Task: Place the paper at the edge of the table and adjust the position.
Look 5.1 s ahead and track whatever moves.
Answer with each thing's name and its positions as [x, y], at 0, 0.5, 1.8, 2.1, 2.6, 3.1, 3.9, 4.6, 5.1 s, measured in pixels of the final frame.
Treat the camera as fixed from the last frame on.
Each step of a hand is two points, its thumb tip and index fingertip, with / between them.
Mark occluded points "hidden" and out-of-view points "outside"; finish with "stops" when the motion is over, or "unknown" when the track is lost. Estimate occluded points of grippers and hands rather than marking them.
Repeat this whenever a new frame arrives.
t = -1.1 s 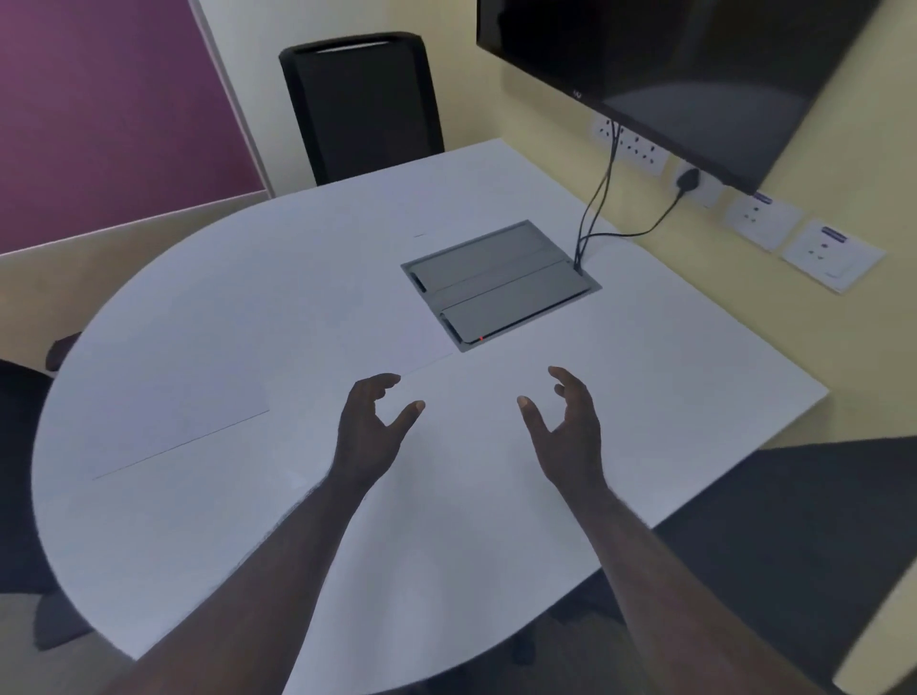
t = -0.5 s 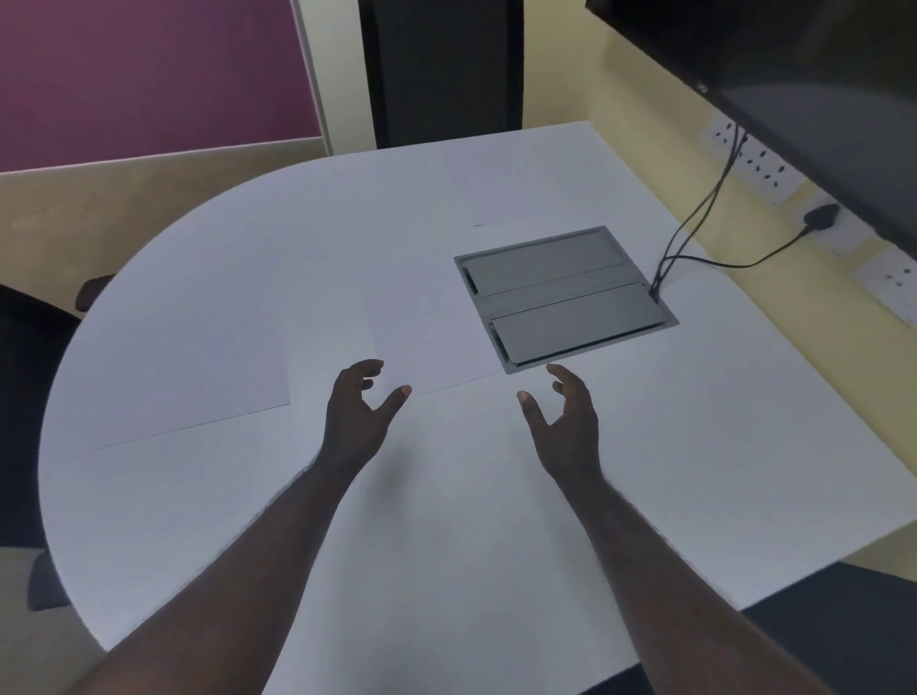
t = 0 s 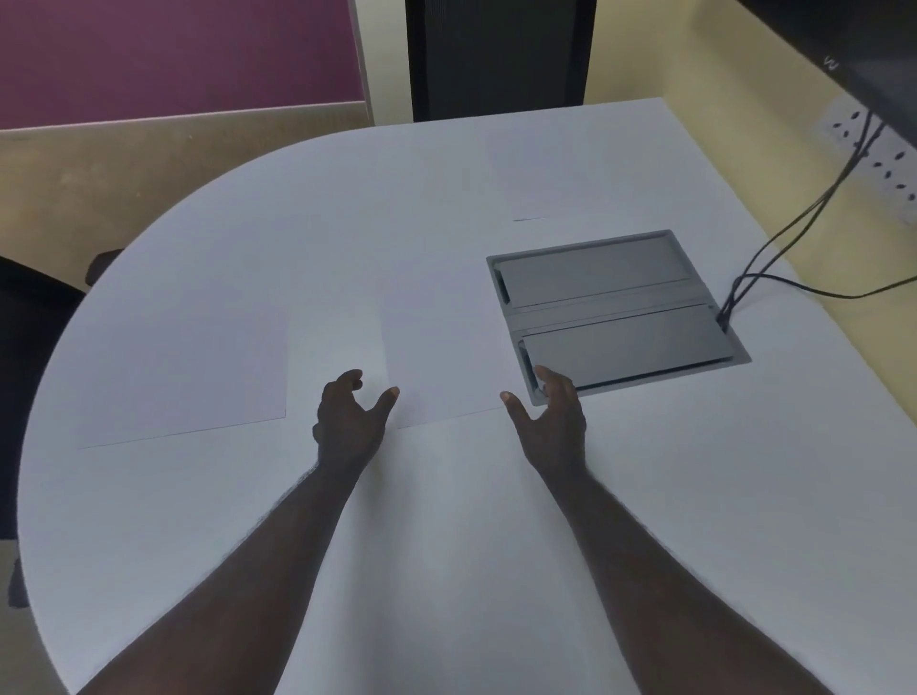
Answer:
white paper sheet: [446, 342] [446, 342] [447, 338] [446, 338] [440, 336] [448, 337] [451, 326] [437, 327] [411, 403]
left hand: [393, 387]/[359, 371] [408, 357]/[370, 352] [410, 364]/[381, 351] [411, 364]/[378, 349] [413, 362]/[378, 347] [413, 361]/[379, 345] [385, 342]/[386, 361] [347, 337]/[359, 350] [289, 425]/[296, 458]
right hand: [507, 395]/[536, 372] [478, 363]/[510, 341] [473, 346]/[504, 334] [472, 344]/[502, 334] [472, 321]/[496, 322] [495, 324]/[497, 326] [506, 332]/[506, 330] [513, 329]/[513, 327] [518, 398]/[517, 392]

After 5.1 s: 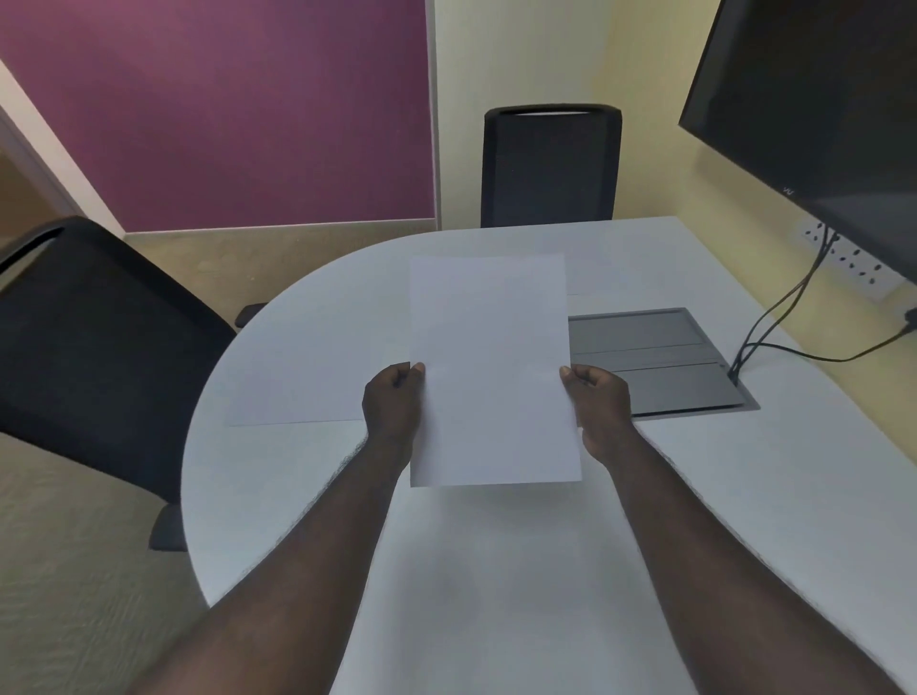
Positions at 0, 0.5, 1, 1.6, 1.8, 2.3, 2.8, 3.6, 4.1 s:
white paper sheet: [491, 367] [527, 398] [720, 486] outside [900, 553] [804, 499] [765, 505] [726, 528] [711, 535]
left hand: [418, 369]/[421, 389] [419, 396]/[434, 406] [606, 487]/[613, 499] [844, 595]/[854, 601] [815, 561]/[820, 566] [728, 504]/[729, 507] [704, 509]/[704, 512] [669, 529]/[669, 540] [658, 535]/[654, 543]
right hand: [560, 372]/[560, 374] [628, 403]/[624, 400] [858, 499]/[839, 490] outside outside [888, 487]/[871, 482] [839, 496]/[825, 494] [781, 522]/[776, 525] [765, 526]/[763, 529]

